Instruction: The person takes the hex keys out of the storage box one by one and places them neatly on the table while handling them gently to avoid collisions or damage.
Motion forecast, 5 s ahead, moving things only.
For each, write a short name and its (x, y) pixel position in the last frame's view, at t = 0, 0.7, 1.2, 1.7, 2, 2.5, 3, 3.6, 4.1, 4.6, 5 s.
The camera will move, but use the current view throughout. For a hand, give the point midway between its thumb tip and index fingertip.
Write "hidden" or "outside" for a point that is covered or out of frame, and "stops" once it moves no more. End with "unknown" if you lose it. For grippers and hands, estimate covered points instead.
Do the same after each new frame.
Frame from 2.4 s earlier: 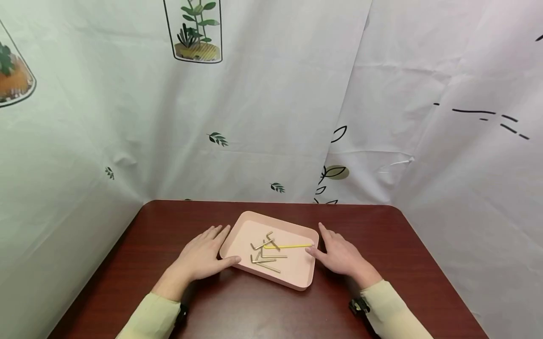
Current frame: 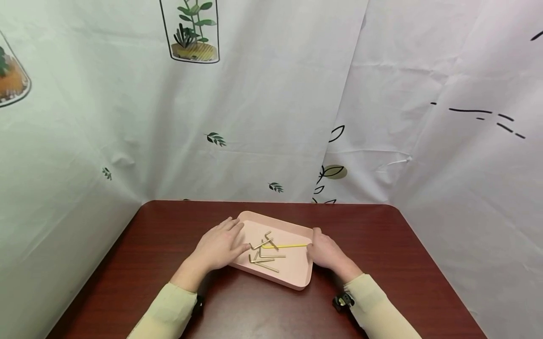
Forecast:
right hand: (311, 240) (309, 242) (309, 241) (309, 240) (309, 238) (307, 236) (300, 235) stops

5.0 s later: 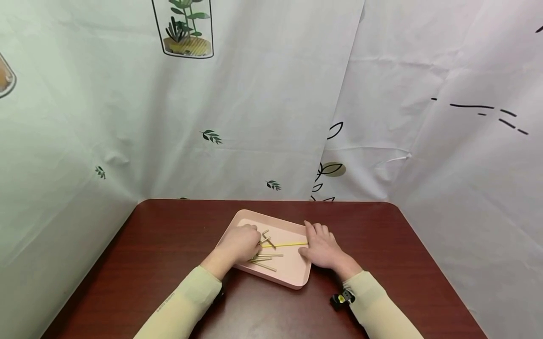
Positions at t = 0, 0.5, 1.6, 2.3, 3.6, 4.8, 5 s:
silver L-shaped hex key: (262, 242) (262, 236) (256, 234) (246, 229) (228, 221) (213, 223) (212, 223)
left hand: (252, 250) (252, 250) (246, 242) (236, 238) (218, 229) (202, 231) (201, 232)

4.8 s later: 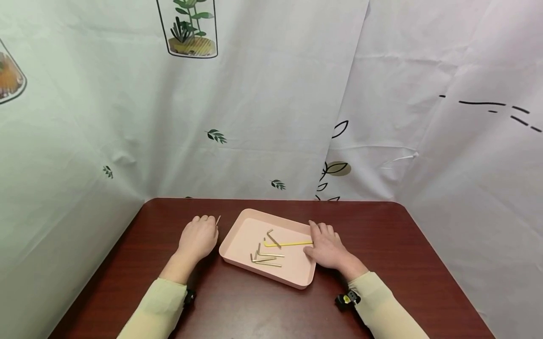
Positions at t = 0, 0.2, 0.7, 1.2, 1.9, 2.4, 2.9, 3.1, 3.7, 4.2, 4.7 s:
silver L-shaped hex key: (217, 222) (216, 222) (216, 224) (219, 225) (218, 227) (219, 228) (220, 226) (220, 226) (220, 227) (220, 227) (214, 235)

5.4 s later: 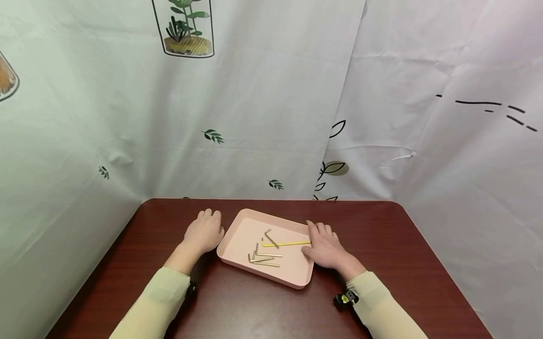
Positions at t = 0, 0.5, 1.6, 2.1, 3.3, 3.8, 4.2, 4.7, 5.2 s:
left hand: (213, 227) (225, 226) (248, 229) (256, 233) (266, 244) stops

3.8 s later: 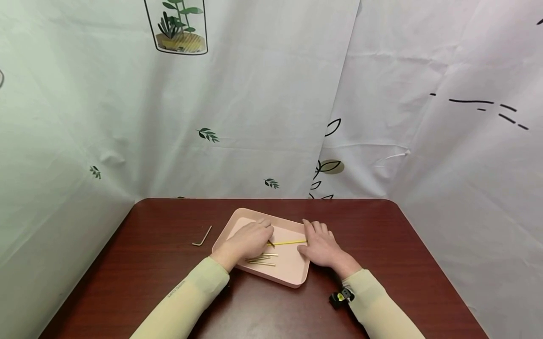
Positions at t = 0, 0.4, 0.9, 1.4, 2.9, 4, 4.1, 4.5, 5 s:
left hand: (266, 247) (265, 247) (263, 244) (266, 243) (266, 241) (264, 241) (264, 241) (262, 240) (258, 237)

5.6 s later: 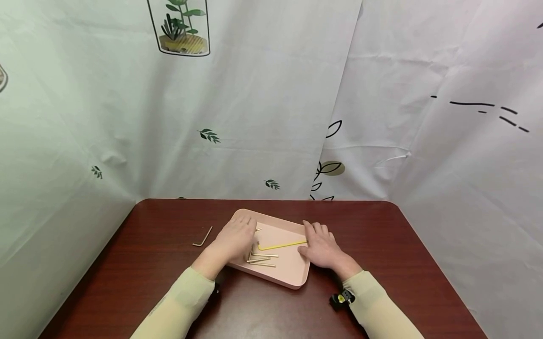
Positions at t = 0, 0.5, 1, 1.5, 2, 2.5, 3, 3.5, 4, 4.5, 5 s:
silver L-shaped hex key: (256, 230) (246, 225) (238, 222) (229, 221) (220, 220) (212, 218) (206, 219) (199, 222) (197, 224) stops
left hand: (249, 236) (236, 224) (228, 224) (217, 224) (208, 225) (200, 226) (194, 227) (187, 228) stops

